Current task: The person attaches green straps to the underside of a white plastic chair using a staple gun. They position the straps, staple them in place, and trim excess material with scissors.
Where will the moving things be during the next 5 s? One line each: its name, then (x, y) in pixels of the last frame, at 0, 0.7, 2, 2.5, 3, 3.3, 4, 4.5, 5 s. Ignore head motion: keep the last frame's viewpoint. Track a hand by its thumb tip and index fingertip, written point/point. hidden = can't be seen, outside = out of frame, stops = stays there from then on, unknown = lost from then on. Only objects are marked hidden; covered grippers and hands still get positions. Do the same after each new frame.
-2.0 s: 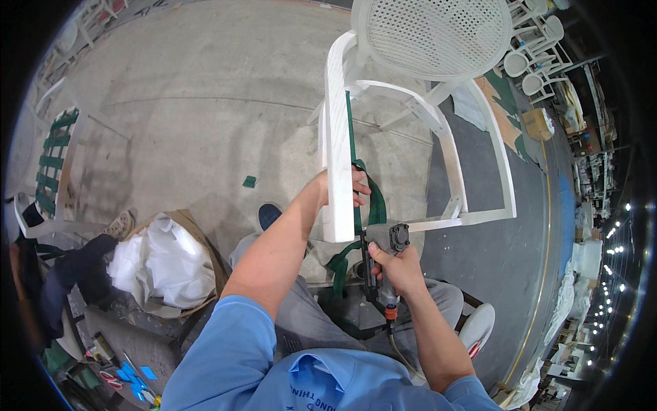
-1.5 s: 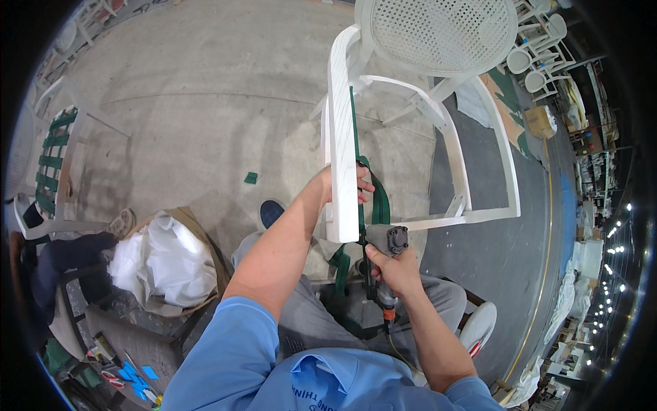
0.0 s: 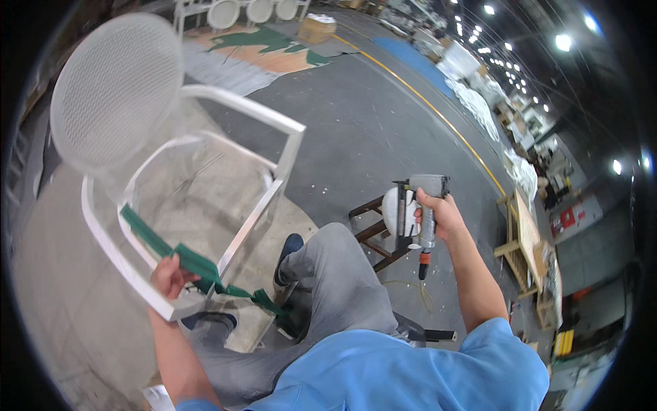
white cane-back armchair: (164, 154) (156, 163) (156, 163) (156, 163) (156, 163) (156, 163) (156, 163) (156, 163) (150, 166)
gray pneumatic staple gun: (421, 210) (406, 218) stops
red-and-white-handled scissors: hidden hidden (432, 226) (252, 254) (227, 266) (223, 269) (239, 261) (435, 237) (424, 233)
long green webbing strap: (203, 269) (203, 269) (178, 304) (172, 295) (161, 288) (159, 286) (157, 295) (181, 311) (182, 315)
left hand: (175, 253)/(189, 253) (184, 318)/(187, 314) (152, 272)/(164, 279) (143, 262)/(155, 263) (143, 272)/(155, 274) (140, 271)/(154, 274) (140, 282)/(138, 274) (130, 292)/(134, 291) (139, 294)/(144, 290)
right hand: (416, 191)/(415, 196) (407, 198)/(403, 201) (428, 229)/(429, 213) (262, 262)/(248, 245) (237, 265)/(223, 260) (234, 269)/(221, 263) (250, 264)/(239, 253) (427, 240)/(437, 237) (420, 235)/(427, 227)

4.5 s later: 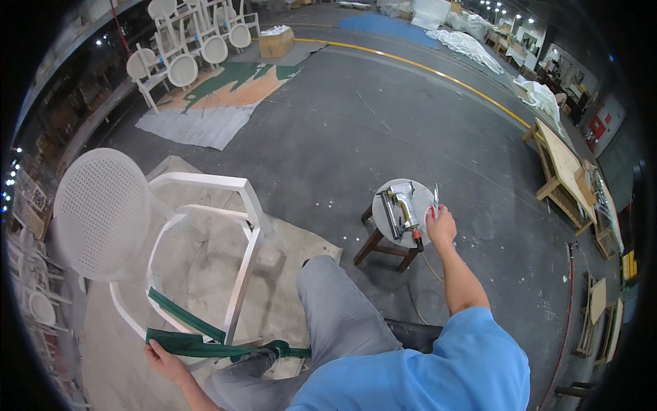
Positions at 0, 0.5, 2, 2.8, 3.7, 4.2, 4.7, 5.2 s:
white cane-back armchair: (162, 234) (153, 235) (159, 256) stops
red-and-white-handled scissors: (435, 206) (418, 205) (417, 193) stops
long green webbing strap: (195, 346) (195, 349) (197, 330) (260, 286) (251, 293) (248, 291) (247, 282) (247, 270)
left hand: (149, 338)/(155, 338) (157, 339)/(161, 335) (185, 335)/(189, 334) (273, 320)/(272, 311) (232, 288)/(238, 288) (229, 285)/(231, 285) (218, 269)/(214, 266) (210, 247)/(209, 247)
right hand: (427, 212)/(439, 205) (414, 210)/(419, 199) (254, 218)/(252, 196) (227, 270)/(229, 282) (242, 279)/(237, 270) (234, 276)/(229, 272) (225, 258)/(221, 254) (216, 239)/(218, 238)

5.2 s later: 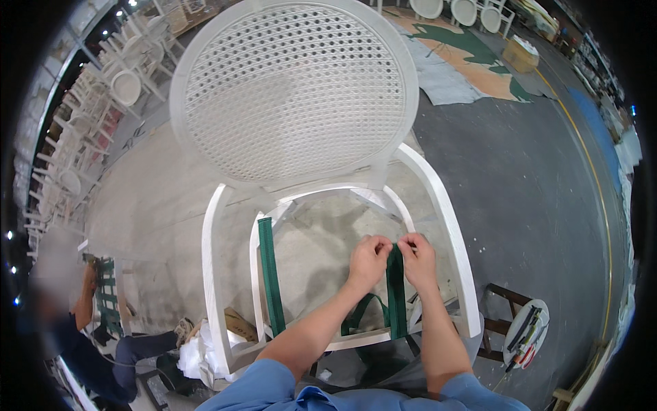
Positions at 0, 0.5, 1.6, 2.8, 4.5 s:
long green webbing strap: (395, 288) (397, 263) (399, 262) (398, 262) (387, 268)
left hand: (389, 244)/(387, 242) (384, 202)/(378, 207) (387, 195)/(384, 199) (387, 193)/(382, 202) (383, 192)/(386, 197)
right hand: (401, 242)/(402, 240) (393, 195)/(394, 196) (402, 195)/(401, 193) (395, 194)/(397, 192) (529, 333)/(527, 328)

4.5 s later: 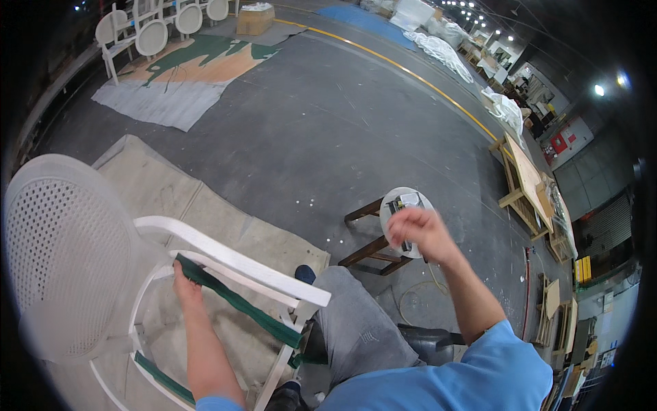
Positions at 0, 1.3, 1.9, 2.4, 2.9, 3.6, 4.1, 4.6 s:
gray pneumatic staple gun: (403, 211) (186, 289) (190, 258) (188, 259) stops
long green webbing strap: (238, 302) (246, 287) stops
left hand: (175, 256)/(184, 255) (183, 251)/(192, 255) (182, 252)/(189, 263) (181, 254)/(187, 262) (185, 258)/(184, 259) stops
right hand: (381, 242)/(373, 241) (175, 298)/(178, 286) (175, 259)/(183, 253) (176, 262)/(182, 260) (171, 263)/(178, 261) (176, 266)/(184, 262) (178, 268)/(183, 263) (179, 262)/(185, 258)

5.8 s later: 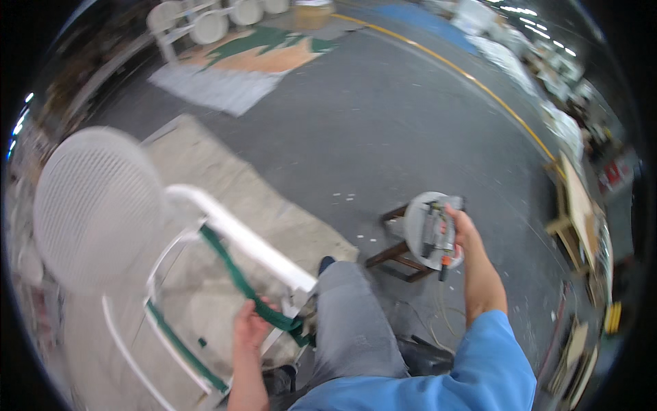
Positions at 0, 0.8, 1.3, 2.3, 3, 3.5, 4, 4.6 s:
long green webbing strap: (244, 286) (251, 299) (253, 295) (248, 271) (261, 254) (254, 263) (247, 266) (250, 271)
left hand: (248, 301)/(260, 298) (279, 328)/(281, 318) (293, 327)/(295, 320) (289, 310)/(273, 305) (302, 304)/(286, 311) (302, 304)/(283, 311) (298, 307)/(279, 314) (300, 311)/(285, 311)
right hand: (445, 202)/(440, 211) (454, 212)/(457, 203) (400, 269)/(391, 262) (308, 315)/(309, 311) (316, 301)/(319, 298) (316, 289)/(315, 296) (304, 287)/(292, 286) (306, 285)/(299, 285)

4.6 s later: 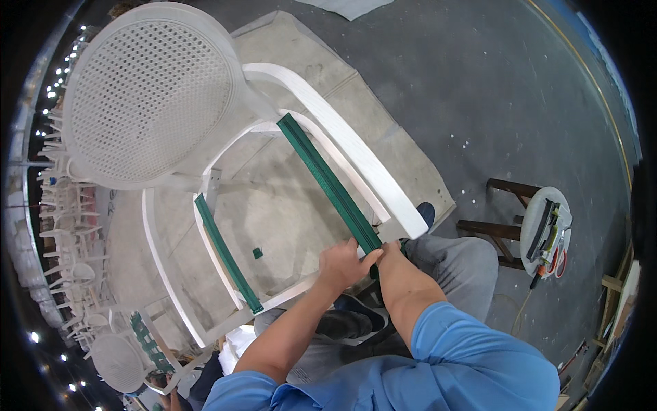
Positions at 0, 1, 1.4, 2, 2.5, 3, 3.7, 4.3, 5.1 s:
white cane-back armchair: (224, 150) (240, 137) (233, 137) (227, 144) (232, 141) (232, 142) (229, 138) (224, 144) (227, 144)
gray pneumatic staple gun: (546, 232) (546, 232) (546, 232) (546, 232) (546, 232) (546, 232) (546, 232) (550, 232) (433, 226)
long green webbing strap: (332, 185) (327, 199) (331, 189) (326, 187) hidden hidden (326, 171) (337, 160) (349, 151)
left hand: (378, 252)/(359, 245) (375, 266)/(357, 256) (377, 262)/(359, 250) (346, 237)/(355, 239) (370, 225)/(378, 231) (357, 217)/(366, 221) (355, 184)/(364, 183) (364, 167)/(378, 167) (369, 171)/(384, 166)
right hand: (388, 218)/(380, 215) (386, 235)/(379, 233) (384, 227)/(377, 226) (370, 225)/(364, 226) (367, 225)/(360, 226) (365, 223)/(359, 224) (391, 271)/(388, 274) (554, 229)/(561, 230) (421, 239)/(424, 208)

